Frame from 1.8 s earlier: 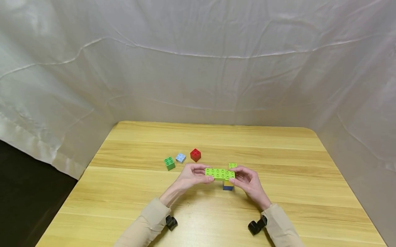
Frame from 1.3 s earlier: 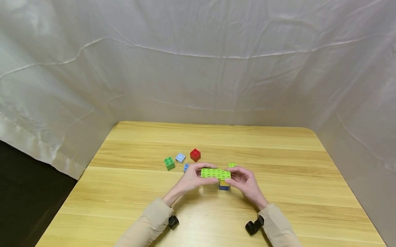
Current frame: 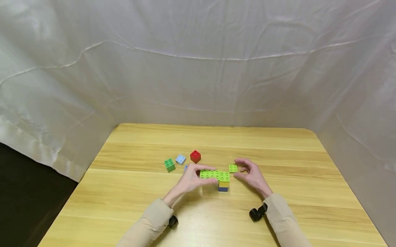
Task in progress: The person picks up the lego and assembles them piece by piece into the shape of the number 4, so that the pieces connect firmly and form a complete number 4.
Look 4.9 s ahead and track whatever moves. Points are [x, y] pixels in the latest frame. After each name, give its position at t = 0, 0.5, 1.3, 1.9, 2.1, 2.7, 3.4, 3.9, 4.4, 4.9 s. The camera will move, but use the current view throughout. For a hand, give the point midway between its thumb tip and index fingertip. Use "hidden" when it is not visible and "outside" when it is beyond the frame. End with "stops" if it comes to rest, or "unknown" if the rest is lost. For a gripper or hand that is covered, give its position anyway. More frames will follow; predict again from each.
small lime green square lego plate: [233, 168] [233, 168] [234, 168] [234, 168] [234, 167] [230, 168] [224, 171] stops
right hand: [235, 167] [235, 168] [235, 168] [235, 168] [236, 168] [232, 169] [226, 172] stops

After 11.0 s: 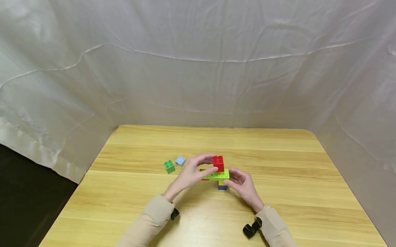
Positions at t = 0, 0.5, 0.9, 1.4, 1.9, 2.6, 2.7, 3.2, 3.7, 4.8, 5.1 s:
red square lego brick: [218, 163] [223, 168] stops
left hand: [218, 163] [224, 168] [225, 169] [226, 170] [225, 171] [225, 171] [225, 171] [225, 171] [225, 171] [218, 168] [209, 169]

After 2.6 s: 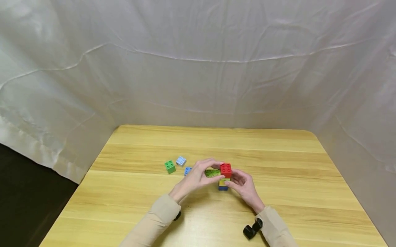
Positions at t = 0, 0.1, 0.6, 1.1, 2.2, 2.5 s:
left hand: [226, 172] [226, 172] [226, 172] [226, 172] [219, 169] [209, 170]

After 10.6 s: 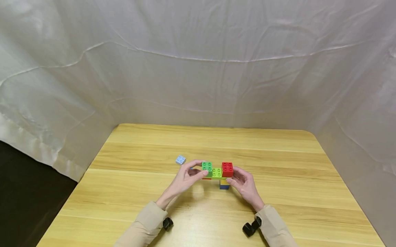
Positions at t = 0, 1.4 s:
left hand: [208, 169] [190, 169]

